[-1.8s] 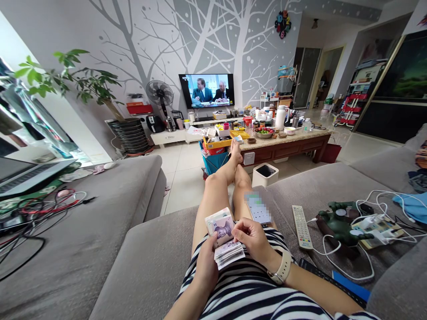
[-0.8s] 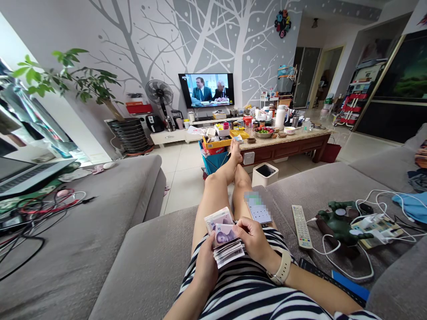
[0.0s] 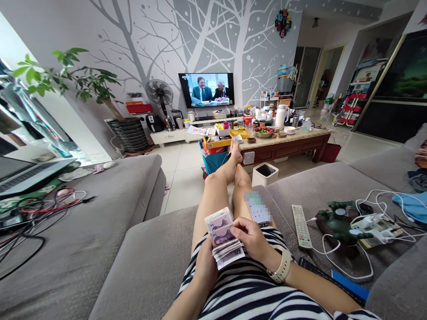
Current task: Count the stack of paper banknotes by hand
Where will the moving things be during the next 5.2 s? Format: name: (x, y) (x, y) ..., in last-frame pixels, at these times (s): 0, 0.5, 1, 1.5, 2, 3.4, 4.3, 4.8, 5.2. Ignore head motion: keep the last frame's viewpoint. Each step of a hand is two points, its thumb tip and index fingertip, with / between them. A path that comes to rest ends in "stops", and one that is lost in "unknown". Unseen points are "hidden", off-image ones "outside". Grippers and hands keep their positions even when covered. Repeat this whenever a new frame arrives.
right hand: (231, 230)/(231, 235) (232, 228)/(232, 235) (233, 228)/(234, 242) (227, 232)/(235, 231) (231, 223)/(237, 232) (233, 227)/(233, 235) (229, 228)/(238, 229) (232, 224)/(238, 232) (232, 226)/(238, 234)

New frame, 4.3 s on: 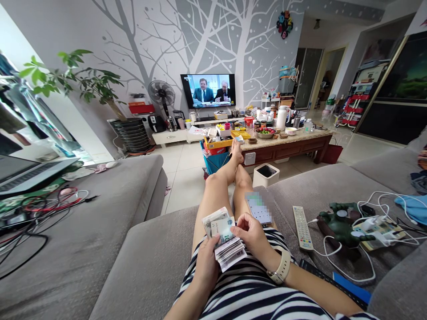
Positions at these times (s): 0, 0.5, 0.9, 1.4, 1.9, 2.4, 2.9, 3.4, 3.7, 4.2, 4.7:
right hand: (230, 228)/(238, 230) (233, 224)/(238, 232) (233, 227)/(238, 234) (231, 230)/(235, 235) (233, 230)/(234, 238) (235, 229)/(234, 243) (234, 222)/(237, 231) (233, 224)/(237, 232) (234, 225)/(236, 234) stops

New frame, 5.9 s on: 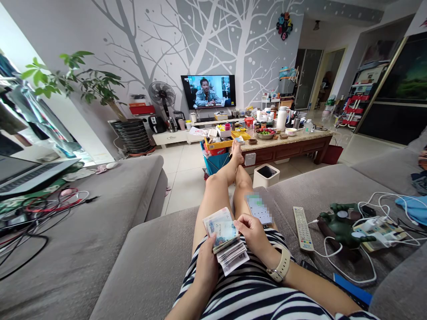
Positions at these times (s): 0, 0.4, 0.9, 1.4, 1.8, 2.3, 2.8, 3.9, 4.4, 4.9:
right hand: (234, 222)/(238, 231) (233, 227)/(237, 235) (233, 226)/(233, 232) (233, 227)/(233, 232) (234, 230)/(234, 237) (233, 222)/(238, 230) (232, 223)/(238, 232) (234, 227)/(236, 236) (229, 233)/(236, 237) (233, 221)/(237, 229)

